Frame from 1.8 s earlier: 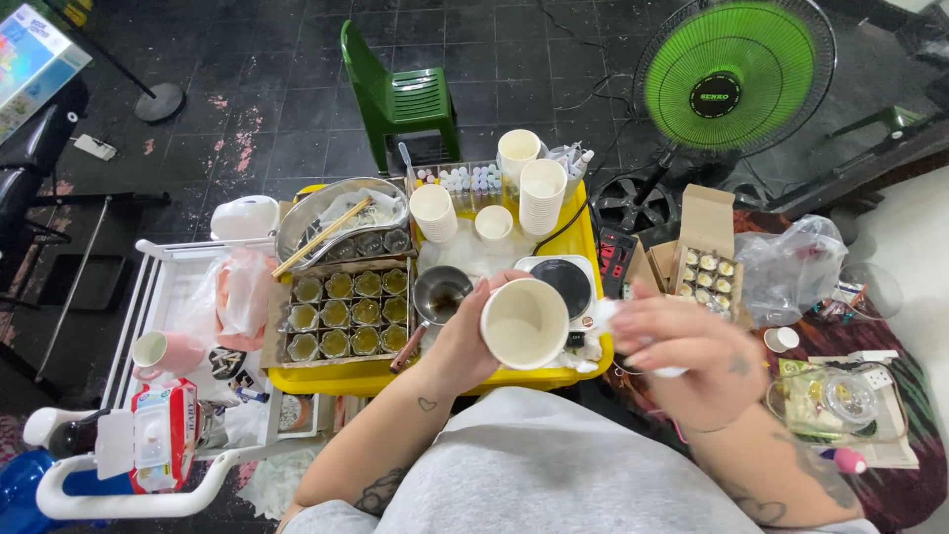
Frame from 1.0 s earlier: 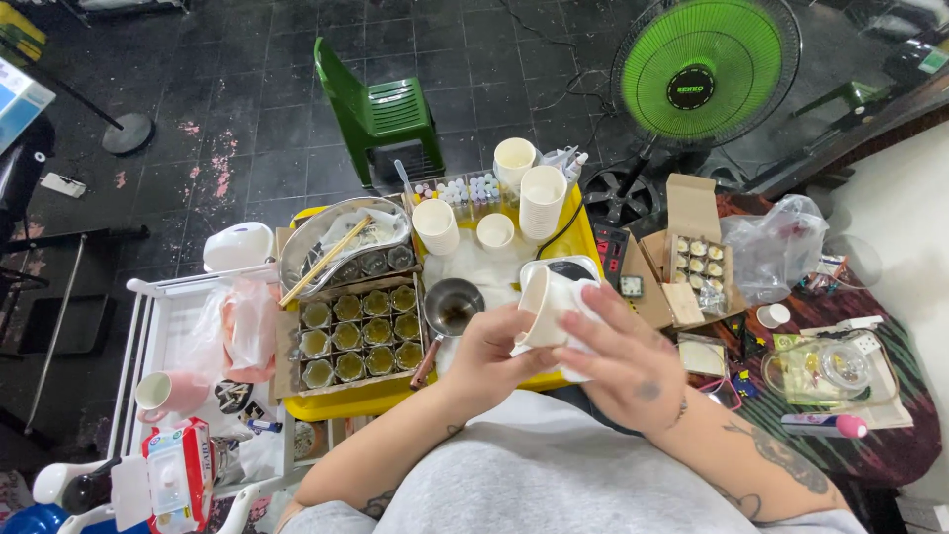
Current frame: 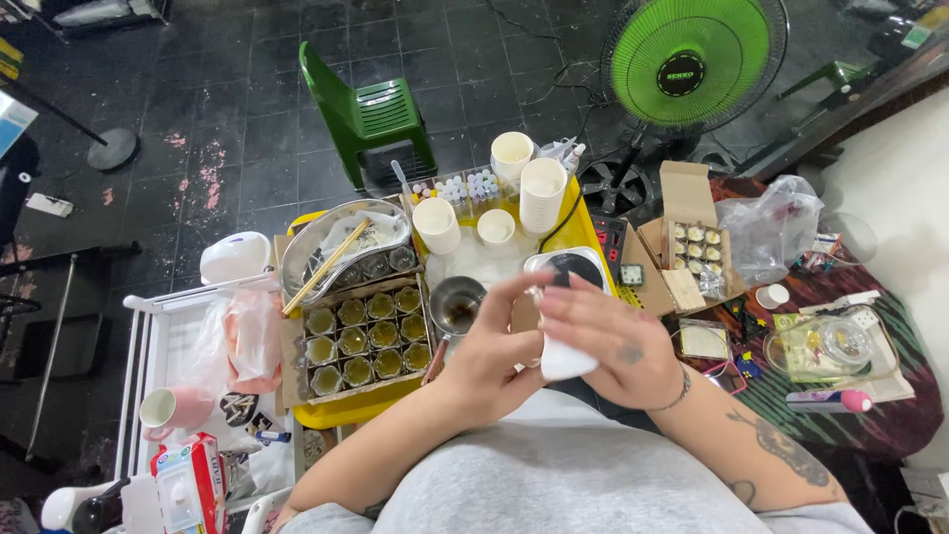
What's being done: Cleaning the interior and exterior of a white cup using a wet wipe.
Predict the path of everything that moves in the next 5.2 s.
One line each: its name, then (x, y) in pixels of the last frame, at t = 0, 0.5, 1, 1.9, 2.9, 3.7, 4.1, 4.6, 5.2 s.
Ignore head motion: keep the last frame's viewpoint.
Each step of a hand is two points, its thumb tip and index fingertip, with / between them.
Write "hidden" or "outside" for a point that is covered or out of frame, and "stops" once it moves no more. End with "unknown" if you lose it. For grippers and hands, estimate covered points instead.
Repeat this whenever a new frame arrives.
white paper cup: (552, 329) (569, 339) (569, 327) (560, 324) (569, 328) (568, 339) (530, 303) (494, 251) (439, 207)
crumpled white wet wipe: (566, 353) (564, 290) (578, 336) (589, 290) (581, 283) (551, 290) (571, 323) (580, 303) (672, 310)
left hand: (544, 366)/(560, 349) (544, 358)/(537, 369) (566, 375)/(566, 349) (555, 376)/(534, 358) (568, 373)/(567, 351) (544, 368)/(559, 366) (536, 340)/(545, 302) (484, 295)/(485, 288) (473, 220)/(448, 225)
right hand: (564, 347)/(542, 327) (581, 296)/(550, 303) (557, 365)/(564, 318) (573, 333)/(556, 287) (578, 288)/(546, 290) (574, 288)/(540, 304) (571, 321)/(556, 276) (607, 305)/(569, 306) (702, 300)/(664, 286)

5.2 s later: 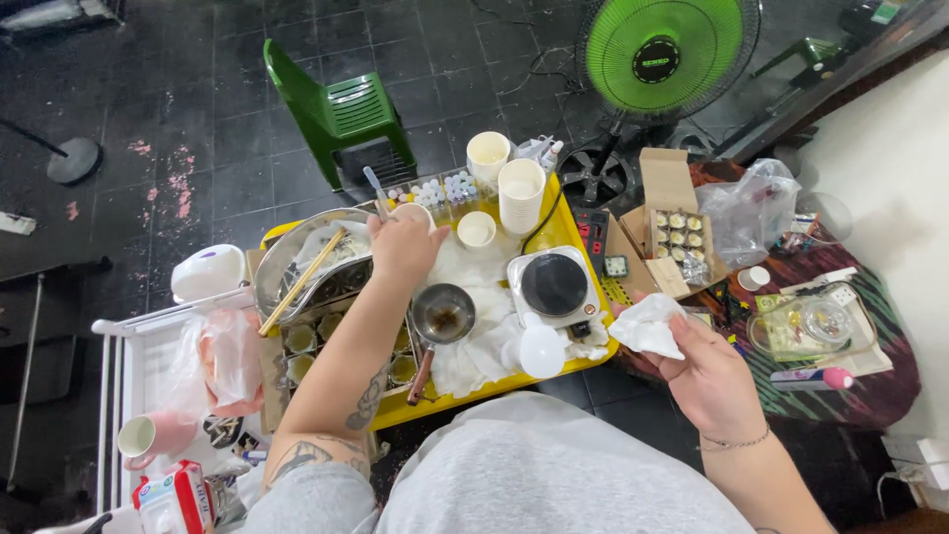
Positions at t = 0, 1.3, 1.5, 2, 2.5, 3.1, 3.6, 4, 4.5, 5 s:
white paper cup: (476, 230) (494, 229) (495, 267) (511, 337) (510, 341) (497, 365) (487, 373) (472, 339) (529, 348) (545, 363)
crumpled white wet wipe: (649, 326) (646, 320) (642, 324) (528, 349) (531, 346) (506, 352) (518, 366) (543, 308) (540, 361) (575, 302)
left hand: (447, 236)/(422, 242) (503, 247)/(491, 244) (509, 288)/(492, 271) (515, 355)/(515, 272) (518, 352)/(530, 327) (519, 397)/(488, 309) (519, 416)/(497, 325) (506, 364)/(492, 325) (536, 389)/(545, 352) (542, 394)/(533, 387)
right hand: (679, 316)/(641, 300) (673, 308)/(637, 299) (660, 306)/(623, 309) (552, 348)/(530, 342) (519, 353)/(531, 351) (546, 373)/(524, 384) (555, 356)/(556, 371) (560, 331)/(550, 309) (550, 389)/(544, 373) (590, 320)/(575, 313)

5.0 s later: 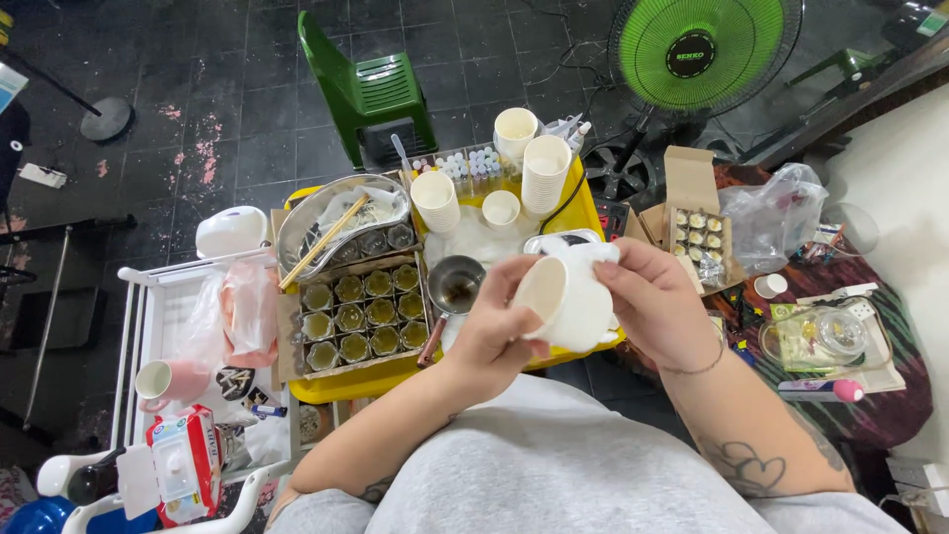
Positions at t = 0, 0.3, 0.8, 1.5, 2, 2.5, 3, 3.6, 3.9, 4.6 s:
white paper cup: (560, 303) (555, 287) (562, 310) (553, 307) (567, 328) (546, 309) (554, 327) (585, 337) (581, 342) (554, 313)
crumpled white wet wipe: (593, 258) (555, 310) (579, 261) (565, 315) (564, 277) (540, 322) (550, 285) (588, 306) (580, 346) (604, 332)
left hand: (553, 341)/(545, 332) (543, 319)/(554, 296) (542, 332)/(534, 336) (566, 359)/(551, 325) (558, 376)/(548, 366) (550, 346)/(551, 299) (548, 372)/(545, 356) (573, 369)/(586, 351) (578, 356)/(599, 332) (518, 303)/(546, 288)
right hand: (606, 276)/(591, 269) (580, 326)/(569, 301) (593, 278)/(573, 265) (568, 327)/(558, 309) (573, 288)/(558, 303) (555, 351)/(537, 322) (567, 291)/(545, 299) (620, 316)/(592, 304) (600, 379)/(577, 354) (605, 354)/(601, 349)

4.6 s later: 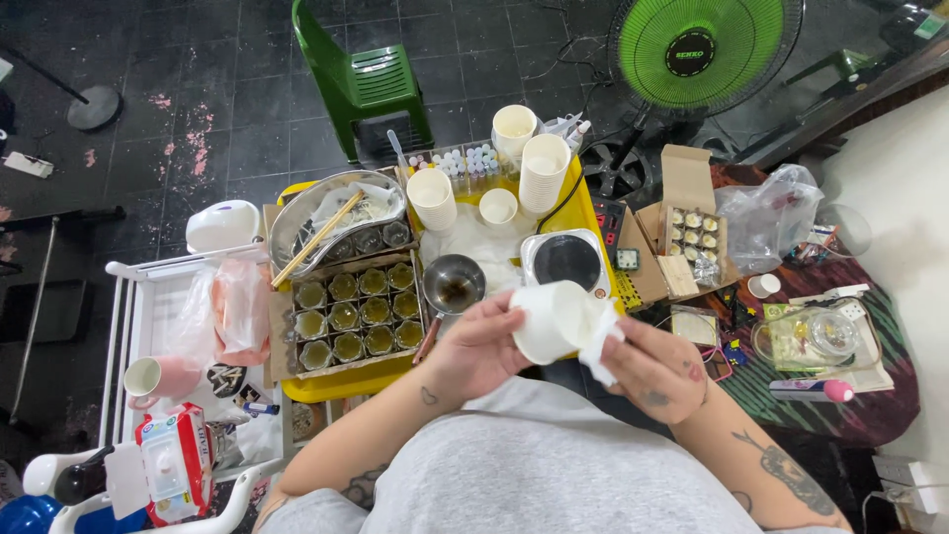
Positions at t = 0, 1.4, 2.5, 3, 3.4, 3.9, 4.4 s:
white paper cup: (552, 322) (431, 188) stops
white paper cup: (498, 208) (493, 202) (536, 256) (540, 255) (521, 261) (536, 300) (514, 319)
crumpled white wet wipe: (602, 341) (667, 341) hidden hidden (620, 315) (533, 321) (514, 340)
left hand: (515, 312)/(545, 297) (481, 221)/(483, 219) (528, 288)/(545, 235) (534, 288)/(551, 228) (526, 297)/(509, 207) (553, 343)/(542, 240) (544, 360)/(507, 292)
right hand: (602, 364)/(599, 359) (663, 336)/(652, 318) (523, 346)/(535, 288) (524, 344)/(538, 300) (611, 342)/(607, 274) (556, 329)/(551, 313) (530, 337)/(513, 327)

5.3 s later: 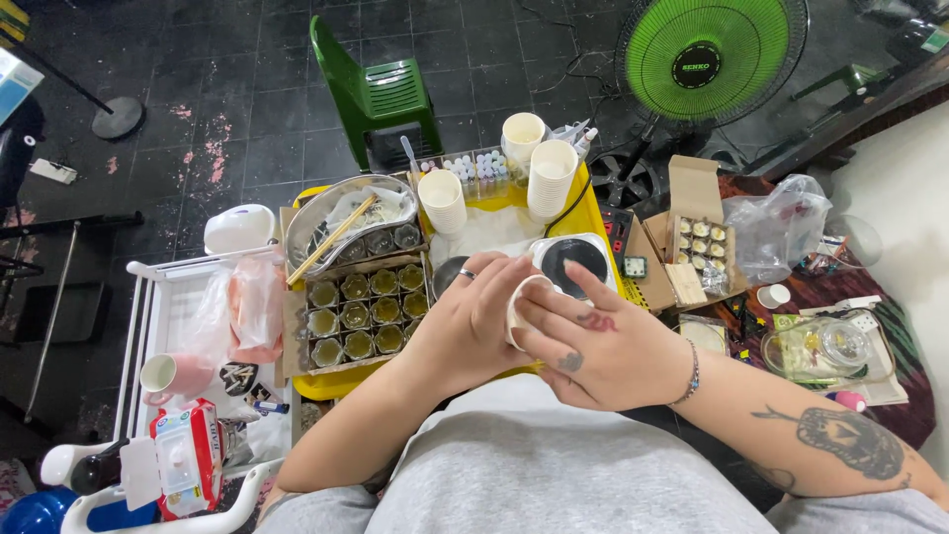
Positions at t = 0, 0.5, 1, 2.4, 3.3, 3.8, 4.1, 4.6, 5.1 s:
white paper cup: (525, 311) (522, 320) (509, 307) (527, 278) (512, 309) (501, 306) (534, 291) (533, 284) (535, 322)
crumpled white wet wipe: (516, 319) (520, 340) (547, 350) (562, 323) (535, 358) (645, 248) (604, 273) (538, 269) (573, 276)
left hand: (541, 355)/(529, 256) (534, 360)/(506, 246) (526, 353)/(492, 263) (499, 270)/(527, 260) (473, 294)/(505, 271) (467, 275)/(517, 281) (535, 343)/(496, 261) (528, 295)/(541, 289) (527, 354)/(530, 325)
right hand: (547, 368)/(521, 329) (530, 380)/(515, 335) (530, 365)/(541, 341) (535, 327)/(534, 335) (545, 337)/(520, 345) (619, 275)/(631, 275) (594, 267)/(605, 254) (544, 318)/(517, 294) (562, 281)/(534, 277)

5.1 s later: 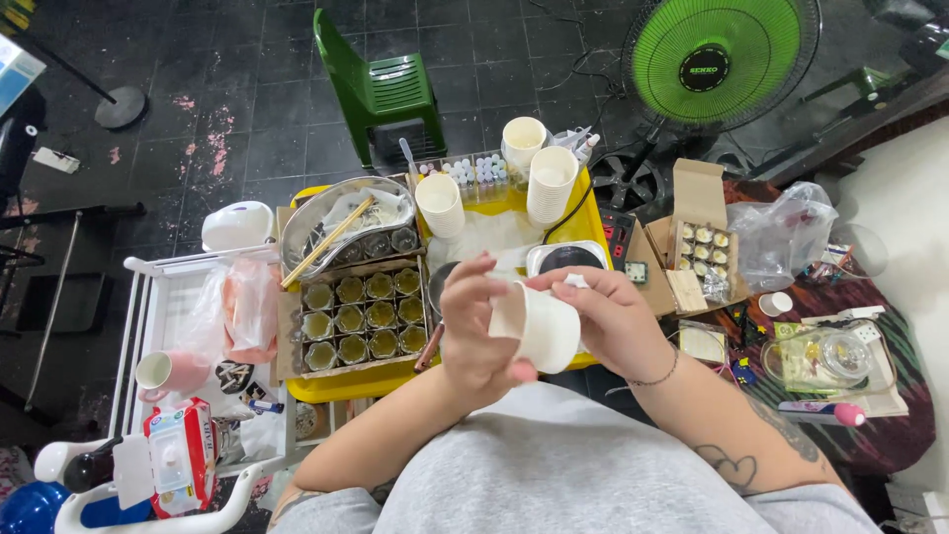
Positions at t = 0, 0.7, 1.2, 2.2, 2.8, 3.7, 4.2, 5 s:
white paper cup: (535, 326) (561, 320) (586, 342) (445, 194) (454, 189) stops
crumpled white wet wipe: (575, 282) (579, 308) (595, 288) hidden hidden hidden hidden hidden
white tissue sheet: hidden hidden hidden hidden hidden (261, 287) (248, 286) (433, 307)
left hand: (526, 362)/(530, 331) (562, 346)/(552, 335) (589, 383)/(577, 363) (472, 212)/(458, 201) (342, 264)/(339, 260) (253, 295)/(245, 290) (232, 285)/(226, 278) (379, 258)/(390, 241)
right hand: (564, 288)/(535, 282) (584, 314)/(570, 294) (599, 288)/(558, 295) (590, 354)/(584, 349) (589, 349)/(605, 333) (530, 381)/(529, 370) (526, 383)/(525, 371) (611, 389)/(620, 369)

